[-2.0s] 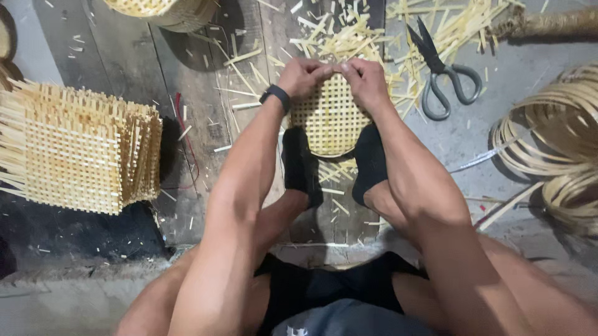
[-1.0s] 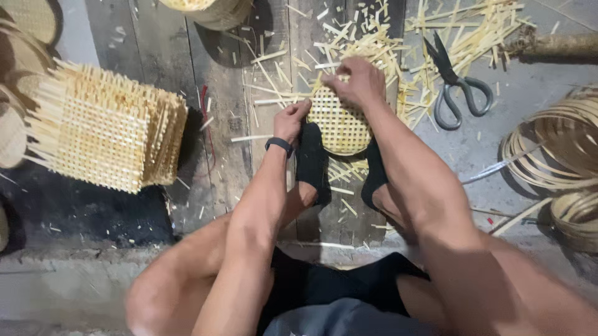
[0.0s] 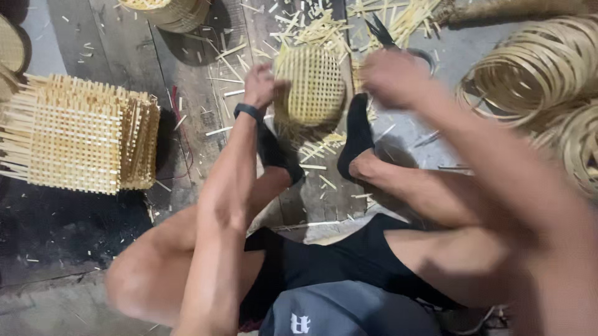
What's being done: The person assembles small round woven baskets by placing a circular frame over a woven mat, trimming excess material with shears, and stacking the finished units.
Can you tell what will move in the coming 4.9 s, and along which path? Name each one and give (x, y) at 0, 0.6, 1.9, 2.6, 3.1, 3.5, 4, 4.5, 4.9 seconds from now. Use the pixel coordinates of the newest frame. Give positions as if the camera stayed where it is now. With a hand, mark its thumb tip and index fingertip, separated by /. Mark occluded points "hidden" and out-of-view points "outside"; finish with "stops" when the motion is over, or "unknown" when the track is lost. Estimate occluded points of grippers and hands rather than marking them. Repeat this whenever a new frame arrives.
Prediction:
small round woven bamboo basket: (310, 89) (310, 125) (322, 111) (320, 105) (319, 104) (320, 108) stops
round wooden disc mold: hidden (309, 123) (323, 109) (320, 105) (319, 104) (320, 107) (316, 108) stops
large metal shears: (391, 45) (391, 45) (389, 72) (361, 85) (363, 85) (356, 81) stops
left hand: (286, 82)/(272, 65) (304, 164)/(310, 153) (330, 133)/(314, 93) (338, 115)/(310, 82) (332, 123)/(319, 82) (328, 127)/(325, 85) (330, 128)/(323, 87) (327, 134)/(327, 91) (329, 132)/(323, 89)
right hand: (368, 90)/(367, 86) (330, 121)/(332, 94) (396, 106)/(410, 85) (369, 108)/(383, 93) (377, 103)/(386, 93) (373, 100)/(379, 87) (372, 101)/(380, 90) (371, 100)/(373, 86) (368, 102)/(378, 86)

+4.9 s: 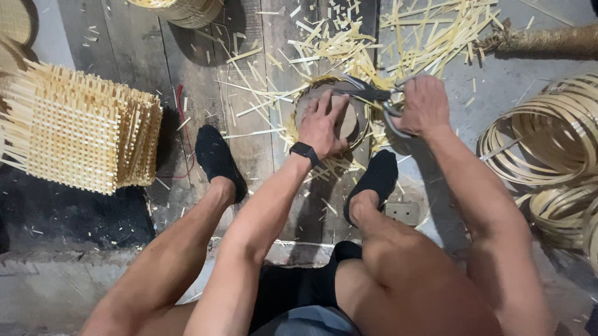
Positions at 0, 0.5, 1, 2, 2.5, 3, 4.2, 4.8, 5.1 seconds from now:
small round woven bamboo basket: (332, 116) (331, 115) (331, 115) (330, 115) (332, 116) (332, 119) (342, 130) (345, 131) (347, 127)
round wooden disc mold: (333, 116) (331, 115) (331, 115) (330, 115) (332, 116) (332, 119) (342, 130) (344, 131) (347, 126)
large metal shears: (383, 95) (381, 92) (375, 92) (375, 92) (377, 93) (375, 95) (430, 73) stops
left hand: (344, 142)/(344, 94) (347, 139)/(345, 96) (332, 149)/(352, 108) (338, 143)/(347, 103) (342, 142)/(344, 101) (334, 149)/(351, 110) (341, 95)/(341, 89) (311, 127)/(308, 128) (312, 125)/(311, 128)
right hand: (396, 109)/(411, 92) (392, 109)/(408, 93) (388, 107)/(404, 91) (390, 107)/(400, 89) (392, 108)/(405, 91) (391, 107)/(406, 91) (374, 119)/(378, 121) (376, 137)/(376, 140) (378, 133)/(378, 135)

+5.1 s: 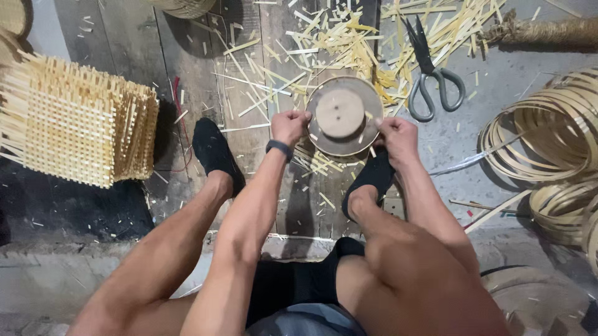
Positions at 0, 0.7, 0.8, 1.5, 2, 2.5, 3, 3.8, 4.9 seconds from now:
small round woven bamboo basket: (344, 117) (335, 105) (330, 102) (320, 100) (321, 78) outside outside outside outside
round wooden disc mold: (343, 115) (338, 103) (340, 105) (414, 90) (431, 102) (433, 93) (436, 95) (342, 90) (331, 95)
left hand: (307, 115)/(306, 117) (308, 128)/(307, 131) (306, 123)/(304, 119) (284, 75)/(288, 82) (341, 121)/(340, 104) outside outside (316, 79)/(315, 75) outside
right hand: (375, 123)/(374, 125) (359, 126)/(378, 112) (353, 129)/(384, 97) (417, 109)/(436, 81) (409, 112)/(461, 80) (413, 106)/(463, 70) (418, 107)/(465, 70) (383, 73)/(355, 72) outside

